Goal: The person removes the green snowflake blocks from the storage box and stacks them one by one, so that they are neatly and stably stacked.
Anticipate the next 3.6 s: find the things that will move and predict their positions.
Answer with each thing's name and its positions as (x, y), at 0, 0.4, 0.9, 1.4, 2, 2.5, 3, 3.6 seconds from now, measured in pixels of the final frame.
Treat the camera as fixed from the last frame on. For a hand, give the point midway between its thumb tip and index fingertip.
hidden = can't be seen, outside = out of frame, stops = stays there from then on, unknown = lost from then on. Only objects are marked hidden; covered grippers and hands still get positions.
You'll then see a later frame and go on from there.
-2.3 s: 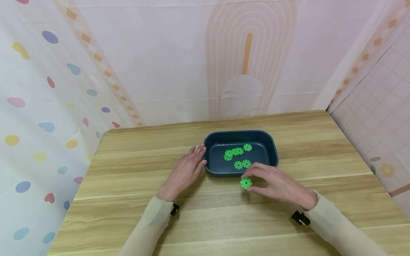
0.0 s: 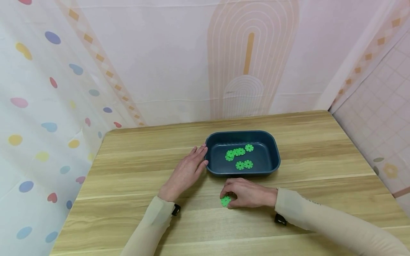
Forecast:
right hand: (215, 202) (217, 202) (221, 198) (231, 172) (236, 162) (234, 157) (230, 156) (228, 155)

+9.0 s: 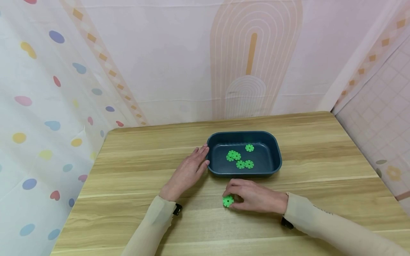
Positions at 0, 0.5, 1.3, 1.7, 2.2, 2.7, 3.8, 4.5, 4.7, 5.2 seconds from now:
right hand: (217, 202) (216, 204) (217, 203) (217, 202) (217, 201) (222, 189) (237, 161) (235, 160) (234, 162) (231, 164)

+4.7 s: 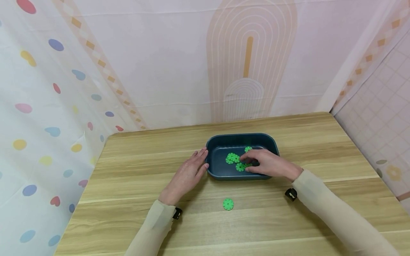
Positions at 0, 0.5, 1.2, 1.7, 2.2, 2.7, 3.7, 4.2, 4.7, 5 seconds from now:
green snowflake block: (248, 166) (248, 166) (243, 166) (243, 166) (244, 166) (244, 166) (242, 165) (241, 162) (240, 164) (239, 167)

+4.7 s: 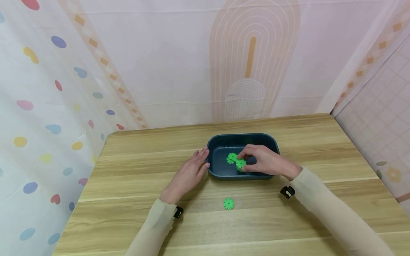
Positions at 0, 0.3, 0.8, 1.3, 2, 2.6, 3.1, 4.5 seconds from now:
green snowflake block: (241, 164) (240, 167) (237, 177) (234, 187) (232, 198) (230, 201) (228, 204) (229, 204)
right hand: (230, 165) (229, 168) (225, 178) (223, 189) (220, 200) (218, 201) (217, 205) (217, 206)

